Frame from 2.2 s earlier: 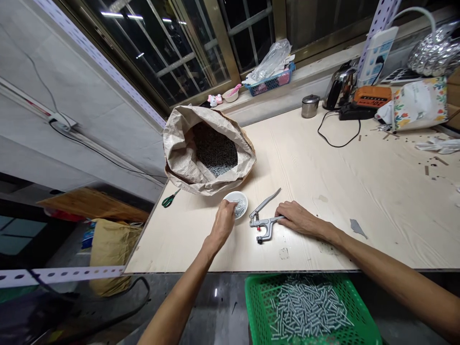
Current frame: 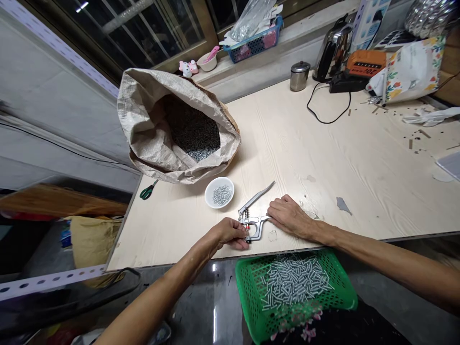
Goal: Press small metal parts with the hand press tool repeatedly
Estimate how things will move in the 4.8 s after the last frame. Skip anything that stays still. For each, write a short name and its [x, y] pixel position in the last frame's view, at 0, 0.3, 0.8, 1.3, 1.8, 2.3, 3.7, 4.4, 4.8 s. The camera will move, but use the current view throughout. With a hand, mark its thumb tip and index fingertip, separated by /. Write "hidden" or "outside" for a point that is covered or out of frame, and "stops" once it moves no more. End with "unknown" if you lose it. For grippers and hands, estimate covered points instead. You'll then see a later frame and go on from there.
silver hand press pliers: [255, 219] [257, 222] [257, 228] [258, 230] [260, 228] [259, 228] [263, 227] [271, 220] [273, 216]
small metal pin: [247, 234] [250, 237] [256, 242] [256, 245] [256, 242] [256, 242] [257, 244] hidden hidden
left hand: [254, 234]/[248, 236] [257, 238]/[251, 241] [262, 244]/[255, 248] [262, 244]/[256, 247] [263, 242]/[257, 244] [262, 243]/[257, 245] [262, 242]/[257, 246] [279, 227]/[277, 206] [277, 219]/[275, 220]
right hand: [269, 216]/[272, 220] [267, 222]/[266, 217] [266, 247]/[262, 244] [265, 248]/[261, 244] [266, 236]/[258, 232] [265, 238]/[256, 240] [283, 232]/[269, 202] [283, 230]/[276, 212] [281, 216]/[284, 218]

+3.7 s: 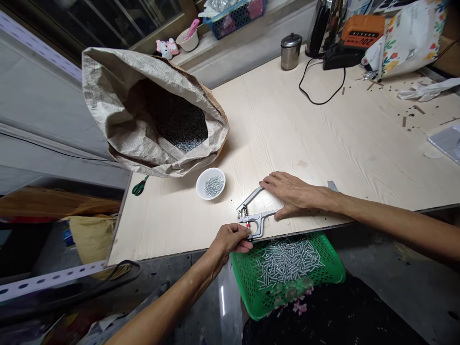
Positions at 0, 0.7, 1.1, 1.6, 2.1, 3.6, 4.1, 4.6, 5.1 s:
silver hand press pliers: [255, 216] [262, 208] [265, 204] [250, 214] [251, 214] [241, 213] [242, 211] [242, 212] [241, 215]
small metal pin: hidden hidden hidden hidden hidden hidden [225, 216] [231, 221] [233, 228]
left hand: [254, 229]/[249, 233] [270, 214]/[268, 194] [268, 206]/[267, 207] [274, 223]/[277, 219] [241, 221]/[236, 228] [210, 182]/[215, 183] [228, 214]/[228, 219] [231, 220]/[231, 222] [238, 226]/[234, 230]
right hand: [274, 218]/[260, 190] [275, 217]/[267, 200] [272, 203]/[275, 205] [270, 187]/[271, 189] [269, 181]/[267, 186] [267, 183]/[265, 188] [257, 214]/[257, 216] stops

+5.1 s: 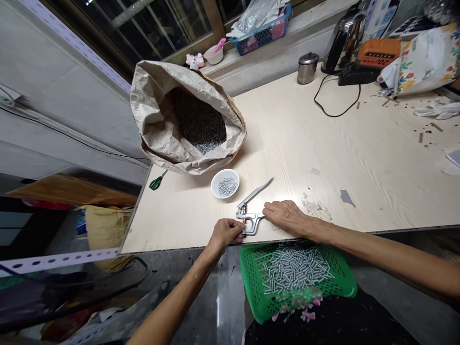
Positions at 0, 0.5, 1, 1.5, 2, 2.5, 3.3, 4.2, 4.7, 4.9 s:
silver hand press pliers: [253, 216] [254, 217] [254, 219] [263, 212] [267, 206] [251, 215] stops
left hand: [249, 225]/[245, 229] [248, 229]/[245, 233] [248, 229]/[245, 234] [267, 221]/[267, 198] [272, 208]/[268, 209] [279, 227]/[280, 223] [241, 234]/[241, 237] [223, 182]/[225, 183] [241, 222]/[239, 224] [245, 226]/[243, 229]
right hand: [270, 213]/[269, 217] [272, 226]/[258, 194] [269, 221]/[262, 199] [274, 224]/[265, 201] [271, 205]/[273, 207] [272, 190]/[273, 193] [271, 184]/[270, 190] [271, 185]/[268, 190] [266, 217]/[268, 222] [270, 218]/[270, 223]

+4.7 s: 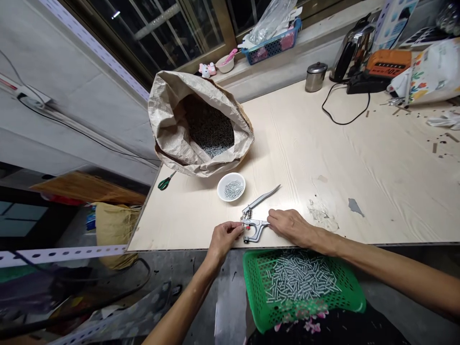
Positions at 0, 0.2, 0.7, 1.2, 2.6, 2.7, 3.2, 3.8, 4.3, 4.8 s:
silver hand press pliers: [257, 221] [257, 222] [258, 222] [258, 224] [267, 212] [263, 216] [256, 216] stops
small metal pin: [243, 226] [247, 230] [248, 233] [249, 237] hidden hidden hidden hidden hidden hidden
left hand: [246, 225]/[244, 227] [250, 230]/[247, 232] [252, 232]/[248, 236] [254, 236]/[246, 242] [270, 216]/[268, 208] [261, 217]/[259, 207] [278, 235]/[281, 222] [243, 225]/[241, 229] [248, 229]/[247, 231] [234, 193]/[234, 195]
right hand: [271, 222]/[273, 227] [276, 223]/[275, 229] [273, 222]/[274, 227] [274, 233]/[262, 200] [277, 218]/[274, 206] [277, 221]/[271, 200] [274, 189]/[273, 193] stops

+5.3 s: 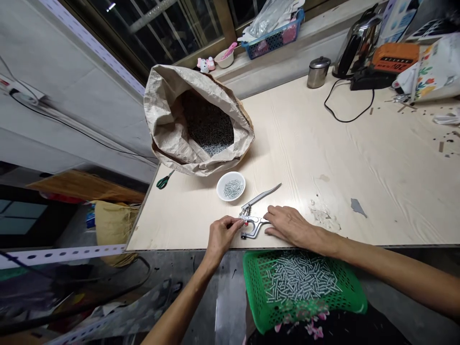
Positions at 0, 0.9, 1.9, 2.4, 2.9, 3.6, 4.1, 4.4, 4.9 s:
silver hand press pliers: [256, 218] [256, 224] [256, 224] [266, 212] [254, 223] [253, 217] [251, 216] [250, 215] [252, 220]
small metal pin: [241, 220] [246, 236] hidden hidden hidden hidden hidden hidden hidden
left hand: [243, 220]/[243, 223] [252, 237]/[243, 243] [254, 232]/[250, 225] [270, 217]/[267, 214] [238, 227]/[238, 230] [238, 227]/[238, 227] [235, 211]/[238, 216] [230, 190]/[234, 195] [235, 219]/[236, 221]
right hand: [266, 223]/[269, 222] [268, 225]/[267, 223] [273, 226]/[269, 212] [273, 215]/[276, 214] [274, 203]/[267, 198] [268, 213]/[271, 215] [266, 213]/[271, 216] [266, 213]/[270, 216] [268, 215]/[273, 221]

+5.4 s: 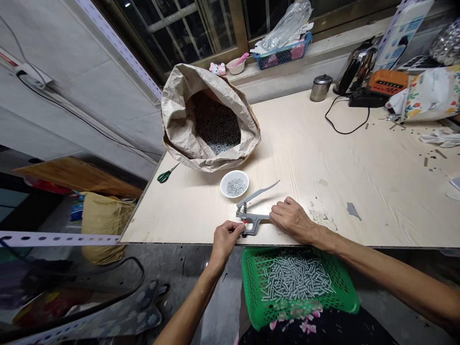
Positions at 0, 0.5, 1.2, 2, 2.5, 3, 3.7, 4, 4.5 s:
silver hand press pliers: [254, 217] [255, 218] [259, 221] [259, 221] [260, 222] [261, 221] [274, 212] [257, 218] [259, 222]
small metal pin: [244, 225] [246, 230] [250, 233] [251, 233] [251, 234] [250, 234] hidden hidden hidden
left hand: [246, 224]/[244, 229] [249, 229]/[241, 238] [255, 233]/[242, 241] [257, 233]/[244, 240] [256, 233]/[243, 240] [254, 232]/[247, 238] [277, 215]/[275, 213] [277, 225]/[280, 217] [257, 224]/[255, 225]
right hand: [271, 213]/[275, 221] [270, 220]/[271, 215] [266, 201]/[261, 199] [269, 220]/[263, 190] [279, 228]/[268, 197] [279, 224]/[273, 209] [280, 213]/[281, 215] [279, 219]/[275, 202] [278, 193]/[273, 195]

